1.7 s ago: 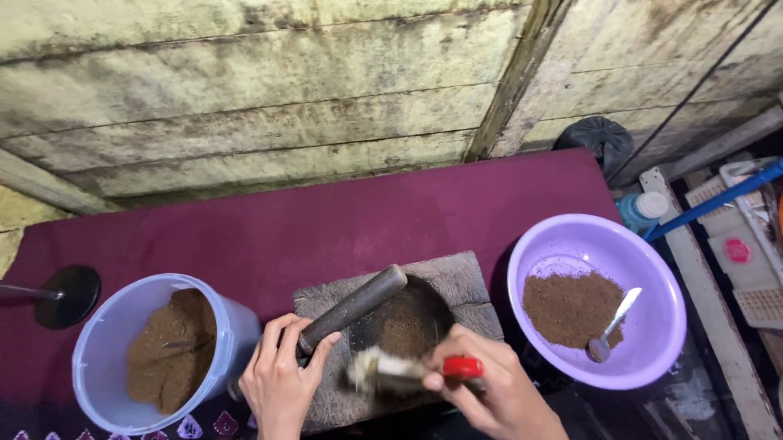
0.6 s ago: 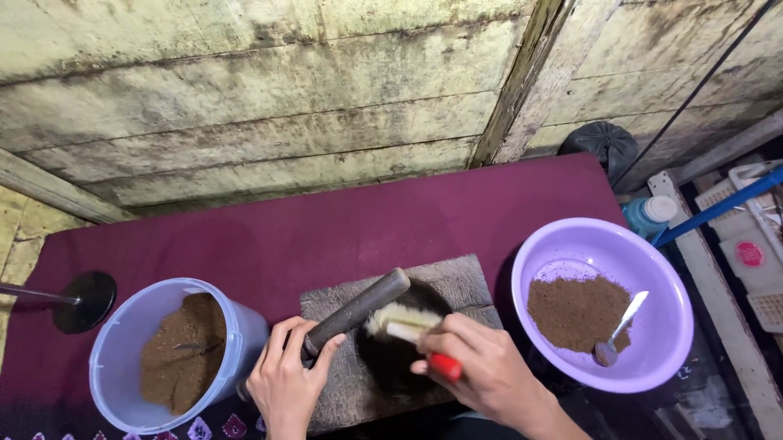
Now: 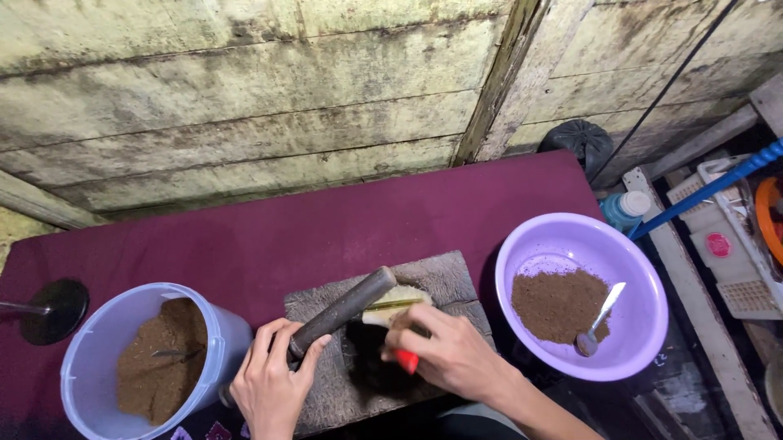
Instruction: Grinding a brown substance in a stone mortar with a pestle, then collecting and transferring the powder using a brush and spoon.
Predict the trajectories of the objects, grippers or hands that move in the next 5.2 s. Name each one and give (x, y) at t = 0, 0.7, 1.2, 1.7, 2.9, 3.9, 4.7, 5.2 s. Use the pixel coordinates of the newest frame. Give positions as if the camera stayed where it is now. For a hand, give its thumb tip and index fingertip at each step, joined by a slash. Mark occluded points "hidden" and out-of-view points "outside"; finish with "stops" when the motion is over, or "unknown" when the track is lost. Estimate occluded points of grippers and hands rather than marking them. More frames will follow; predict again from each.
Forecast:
paintbrush with red-tipped handle: (399, 320) (391, 339) (377, 352) (395, 345) (387, 353) (398, 355) (388, 334) (384, 360)
right hand: (392, 354)/(393, 347) (389, 366)/(399, 358) (394, 368)/(396, 357) (399, 330)/(404, 329) (387, 353)/(397, 346) (404, 346)/(415, 345) (398, 362)/(401, 346) (400, 362)/(403, 358)

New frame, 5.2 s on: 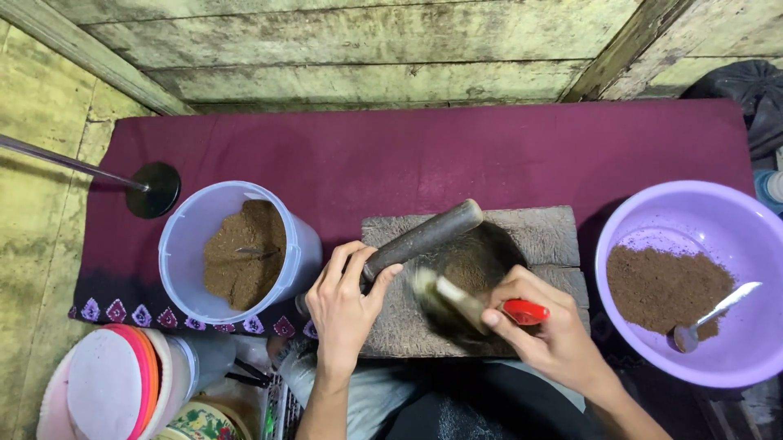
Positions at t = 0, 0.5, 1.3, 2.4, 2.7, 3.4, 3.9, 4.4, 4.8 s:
paintbrush with red-tipped handle: (467, 308) (485, 292) (520, 296) (471, 275) (469, 271) (445, 263) (407, 266) (473, 281) (497, 281)
long dark pestle: (390, 254) (392, 248) (392, 250) (392, 236) (374, 231) (360, 227) stops
left hand: (399, 265)/(373, 252) (393, 262)/(372, 249) (393, 263)/(371, 251) (385, 255)/(367, 250) (368, 249)/(358, 245) (350, 245)/(347, 240) (352, 246)/(346, 238) (360, 247)/(350, 238) (376, 251)/(347, 239)
right hand: (486, 314)/(488, 311) (500, 315)/(507, 304) (537, 319)/(542, 304) (499, 284)/(510, 270) (488, 296)/(499, 283) (449, 293)/(462, 267) (423, 272)/(425, 251) (499, 282)/(510, 270) (515, 293)/(528, 282)

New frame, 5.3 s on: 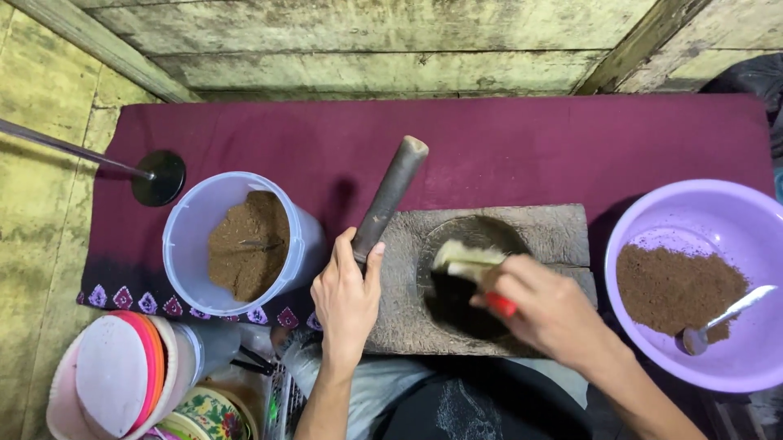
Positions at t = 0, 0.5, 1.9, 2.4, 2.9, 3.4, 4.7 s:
paintbrush with red-tipped handle: (475, 273) (495, 261) (480, 285) (489, 273) (487, 273) (501, 282) (467, 260)
long dark pestle: (373, 225) (382, 226) (367, 243) (369, 241) (370, 242) (385, 241) (393, 246)
left hand: (380, 248)/(354, 232) (385, 251)/(362, 233) (387, 251)/(366, 232) stops
right hand: (485, 305)/(492, 287) (498, 309)/(512, 295) (476, 316)/(491, 304) (486, 305)/(501, 299) (481, 300)/(495, 290) (539, 311)/(542, 297) (482, 275)/(487, 260)

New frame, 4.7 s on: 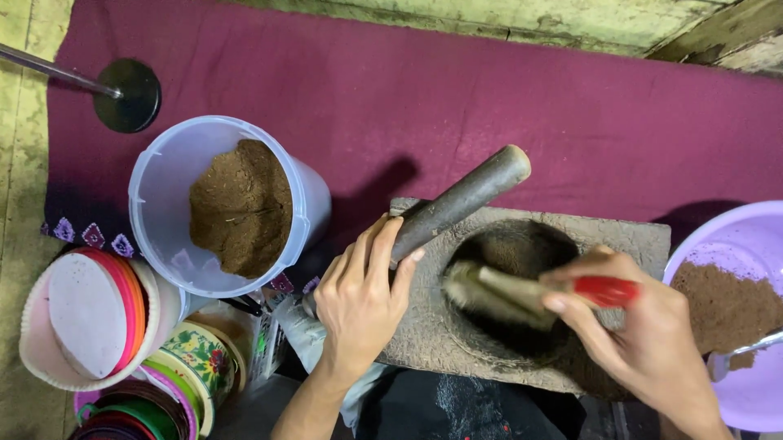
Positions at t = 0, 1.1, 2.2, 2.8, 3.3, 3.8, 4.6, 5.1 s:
paintbrush with red-tipped handle: (526, 293) (643, 305) (680, 207) (585, 136) (541, 152) (547, 145) stops
long dark pestle: (416, 230) (428, 277) (442, 280) (442, 295) stops
rectangular stone mortar: (519, 293) (519, 293) (519, 293) (519, 293) (519, 293) (519, 293) (508, 312) (511, 314)
left hand: (421, 250)/(399, 222) (469, 308)/(455, 294) (550, 297)/(532, 250) (537, 215)/(537, 140) (522, 203)/(513, 144) (470, 181)/(475, 150) (422, 212)/(435, 211) (346, 220)/(417, 206)
right hand: (536, 306)/(542, 284) (707, 289)/(703, 298) outside/(767, 232) (663, 156)/(650, 142) (604, 153)/(588, 149) (722, 202)/(630, 191) (639, 245)/(604, 248) (648, 241)/(613, 237)

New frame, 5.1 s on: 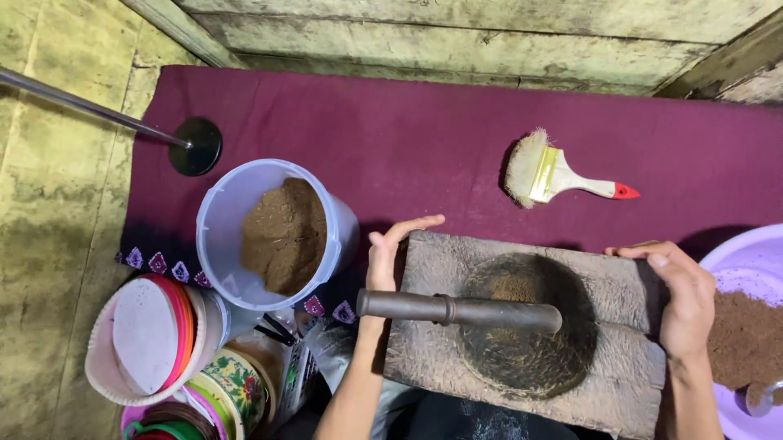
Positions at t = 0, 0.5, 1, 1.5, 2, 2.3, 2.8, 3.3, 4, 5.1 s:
long dark pestle: (460, 310) (460, 310) (464, 308) (673, 310) (673, 329) (641, 321) (615, 325) (607, 319) stops
translucent blue bucket of brown powder: (274, 235) (274, 235) (274, 235) (274, 235) (274, 235) (274, 235) (274, 235) (274, 235) (275, 232) (310, 269)
left hand: (371, 237)/(434, 227) (339, 322)/(360, 279) (344, 330)/(363, 284) (368, 334)/(390, 297) (417, 323)/(417, 290) (424, 321)/(419, 289) (420, 319)/(417, 290) (367, 342)/(384, 314) (231, 279)/(210, 273) (270, 331)/(240, 302)
right hand: (655, 258)/(622, 256) (556, 308)/(553, 300) (400, 328)/(402, 288) (732, 332)/(734, 302) outside/(758, 322) (728, 342)/(730, 327) (672, 337)/(694, 320) unknown

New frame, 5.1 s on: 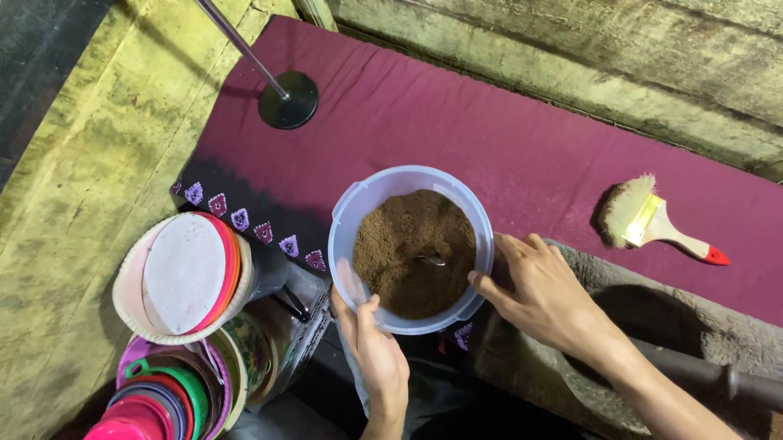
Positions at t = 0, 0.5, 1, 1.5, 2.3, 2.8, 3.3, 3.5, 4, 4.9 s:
translucent blue bucket of brown powder: (411, 249) (416, 258) (424, 256) stops
metal spoon: (432, 260) (432, 260) (437, 264) (431, 263) (452, 251) (438, 272) (467, 256) (468, 261) (481, 264) (644, 391)
left hand: (372, 300)/(338, 263) (382, 302)/(344, 271) (393, 302)/(352, 272) (419, 294)/(401, 244) (392, 305)/(385, 238) (388, 319)/(381, 239) (367, 342)/(369, 243) (361, 333)/(365, 242) (337, 382)/(358, 278) (606, 394)/(618, 327)
right hand: (471, 278)/(491, 240) (454, 299)/(463, 227) (443, 286)/(451, 259) (451, 274)/(456, 269) (481, 250)/(477, 245) (455, 270)/(446, 268) (499, 249)/(488, 256) (507, 247)/(495, 251) (531, 251)/(513, 260) outside

